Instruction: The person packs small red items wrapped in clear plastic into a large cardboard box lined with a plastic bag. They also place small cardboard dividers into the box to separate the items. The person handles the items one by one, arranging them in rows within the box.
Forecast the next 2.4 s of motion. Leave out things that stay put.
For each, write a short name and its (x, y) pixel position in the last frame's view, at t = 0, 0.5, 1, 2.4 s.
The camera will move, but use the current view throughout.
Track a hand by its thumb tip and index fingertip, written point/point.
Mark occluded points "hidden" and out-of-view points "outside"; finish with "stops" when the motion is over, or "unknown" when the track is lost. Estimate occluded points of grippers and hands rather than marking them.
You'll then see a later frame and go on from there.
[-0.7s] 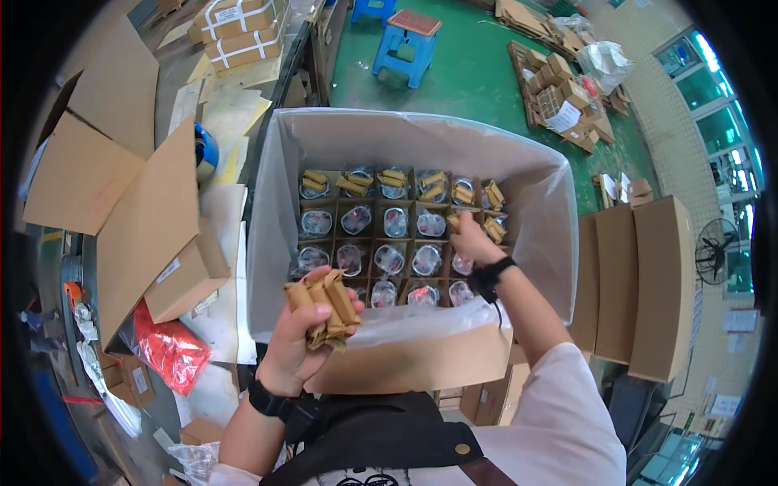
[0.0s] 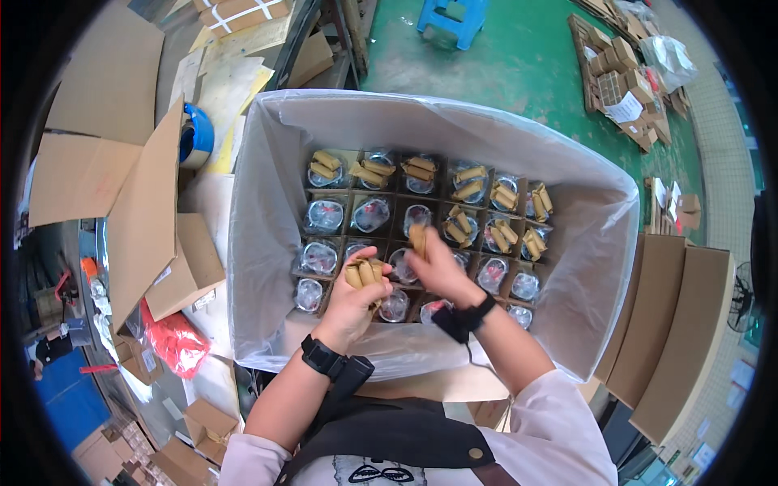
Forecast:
bunch of brown cardboard dividers: (365, 276) (353, 287) (320, 283) hidden
pair of brown cardboard dividers: (418, 238) (416, 219) (416, 219) hidden
pair of brown cardboard dividers: hidden (371, 271) (355, 215) hidden
small cardboard box of dividers: (210, 428) (210, 428) (210, 428) (224, 414)
left hand: (387, 287)/(373, 251) (350, 268)/(357, 255) (311, 267)/(321, 255) (234, 437)/(235, 432)
right hand: (402, 252)/(414, 236) (360, 279)/(362, 269) (340, 249)/(351, 222) (206, 408)/(208, 400)

